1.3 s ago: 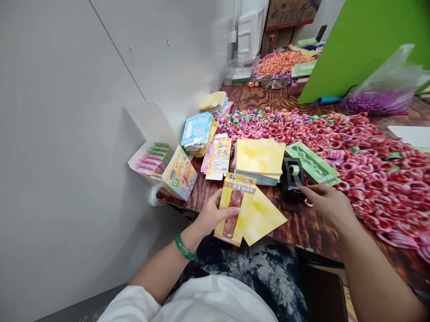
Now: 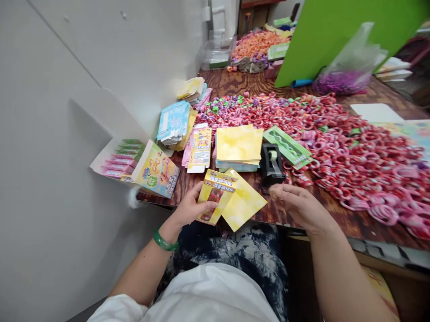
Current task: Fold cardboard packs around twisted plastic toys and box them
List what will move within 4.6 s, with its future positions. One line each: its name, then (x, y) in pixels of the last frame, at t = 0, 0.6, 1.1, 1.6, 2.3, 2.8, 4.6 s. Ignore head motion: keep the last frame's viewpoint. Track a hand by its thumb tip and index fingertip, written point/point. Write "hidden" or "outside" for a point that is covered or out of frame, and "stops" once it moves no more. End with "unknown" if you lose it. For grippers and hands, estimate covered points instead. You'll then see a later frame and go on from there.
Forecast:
yellow window pack with red toy: (215, 198) (224, 203) (225, 201) (221, 200) (216, 193) (206, 184) hidden
left hand: (219, 204)/(215, 186) (222, 212)/(221, 193) (221, 194)/(223, 184) (226, 222)/(226, 183) (224, 211)/(217, 177) (220, 201)/(205, 173) (132, 186)/(128, 176)
right hand: (273, 192)/(273, 198) (244, 201)/(251, 204) (231, 214)/(229, 206) (280, 174)/(282, 177) (278, 180)/(281, 185) (270, 190)/(269, 194) unknown

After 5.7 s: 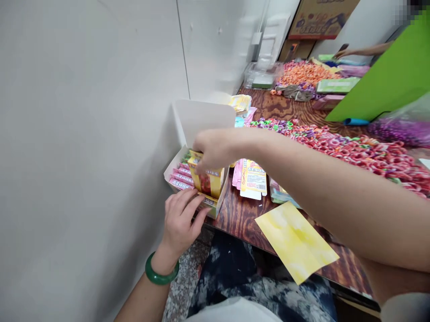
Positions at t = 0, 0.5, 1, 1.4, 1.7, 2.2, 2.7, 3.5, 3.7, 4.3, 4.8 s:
yellow window pack with red toy: (207, 177) (207, 182) (206, 187) stops
yellow cardboard window pack: (254, 177) (254, 177) (254, 177) (258, 173) (247, 197) (274, 239) (265, 254) (266, 253) (266, 254) (266, 263) (288, 241)
left hand: (205, 207)/(206, 196) (204, 207)/(206, 195) (224, 237)/(236, 238) (259, 222)/(260, 218) (260, 204)/(245, 191) (268, 239)/(256, 246) (265, 245)/(247, 252) (262, 253)/(280, 236) (269, 264)/(271, 234) (260, 264)/(260, 250) (273, 246)/(267, 245)

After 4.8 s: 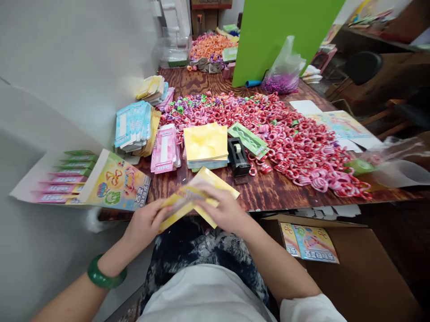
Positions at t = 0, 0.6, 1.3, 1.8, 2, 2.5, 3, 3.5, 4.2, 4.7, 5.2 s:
yellow cardboard window pack: (180, 205) (185, 209) (187, 228) (190, 228) (190, 230) (190, 232) (188, 227) (189, 230) (171, 220) (173, 217) (176, 220)
left hand: (168, 215)/(171, 216) (182, 206)/(185, 200) (178, 224)/(191, 211) (180, 226)/(194, 214) (181, 229)/(188, 214) (182, 233)/(196, 224) (179, 235)/(198, 217) (177, 236)/(196, 216) (188, 219)/(170, 199) (189, 217)/(173, 198) (193, 218)/(180, 199)
right hand: (190, 214)/(183, 209) (194, 206)/(200, 209) (205, 203)/(201, 203) (198, 210)/(210, 221) (199, 213)/(213, 226) (194, 218)/(196, 228) (201, 221)/(200, 216) (196, 231)/(200, 223) (201, 216)/(184, 211) (197, 204)/(190, 203) (192, 205)/(202, 199)

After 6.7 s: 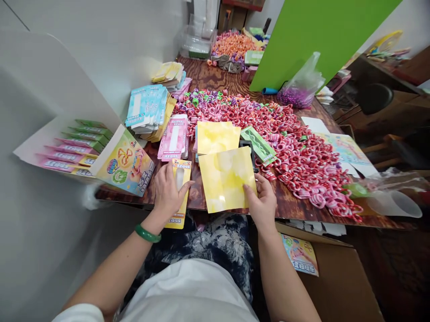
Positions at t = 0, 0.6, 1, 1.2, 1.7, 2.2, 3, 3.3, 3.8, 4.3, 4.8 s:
yellow cardboard window pack: (178, 192) (172, 190) (172, 190) (172, 190) (172, 190) (172, 190) (178, 191) (179, 194) (187, 195) (190, 199) (184, 193)
yellow cardboard insert sheet: (228, 180) (205, 191) (199, 198) (199, 199) (198, 208) (198, 207) (210, 204) (217, 214) (210, 231) (204, 257) (204, 235)
left hand: (193, 181)/(173, 162) (202, 187)/(203, 182) (201, 192)/(201, 185) (201, 194)/(204, 187) (209, 208)/(217, 196) (212, 200)/(215, 200) (194, 190)/(178, 174) (185, 186)/(176, 176) (186, 183)/(180, 177) (178, 181)/(195, 171) (157, 170)/(186, 164)
right hand: (244, 184)/(249, 175) (215, 191)/(217, 180) (206, 199)/(210, 185) (205, 202)/(208, 190) (204, 206)/(199, 203) (190, 219)/(195, 201) (202, 216)/(203, 218) (211, 228)/(210, 229) (209, 232)/(205, 230) (192, 255)/(195, 238) (200, 235)/(207, 240)

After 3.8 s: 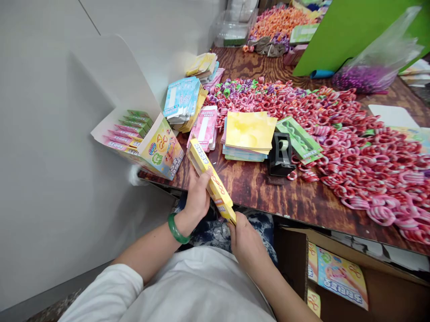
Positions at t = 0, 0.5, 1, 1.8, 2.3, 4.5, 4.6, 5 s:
yellow cardboard insert sheet: (232, 221) (225, 242) (226, 223) (215, 184) (213, 180) hidden hidden hidden
left hand: (213, 170)/(208, 164) (206, 165)/(223, 159) (188, 153)/(214, 151) (194, 157)/(218, 153) (192, 152)/(218, 150) unknown
right hand: (230, 222)/(227, 220) (214, 237)/(217, 224) (222, 222)/(228, 228) (224, 201)/(225, 201) (224, 208)/(223, 207) (338, 105)/(335, 108) (331, 101)/(332, 104) (315, 100)/(320, 98)

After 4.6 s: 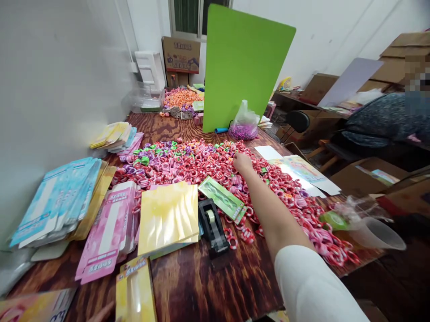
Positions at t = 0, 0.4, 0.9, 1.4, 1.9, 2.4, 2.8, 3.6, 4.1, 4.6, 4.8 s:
orange and white twisted plastic toy: hidden hidden (241, 170) outside outside outside outside outside outside outside outside
right hand: (233, 159)/(234, 159) (224, 154)/(227, 152) (240, 172)/(237, 168) outside outside outside/(190, 302) outside/(208, 302) outside/(208, 304) outside/(207, 309) outside/(209, 315) outside/(210, 313)

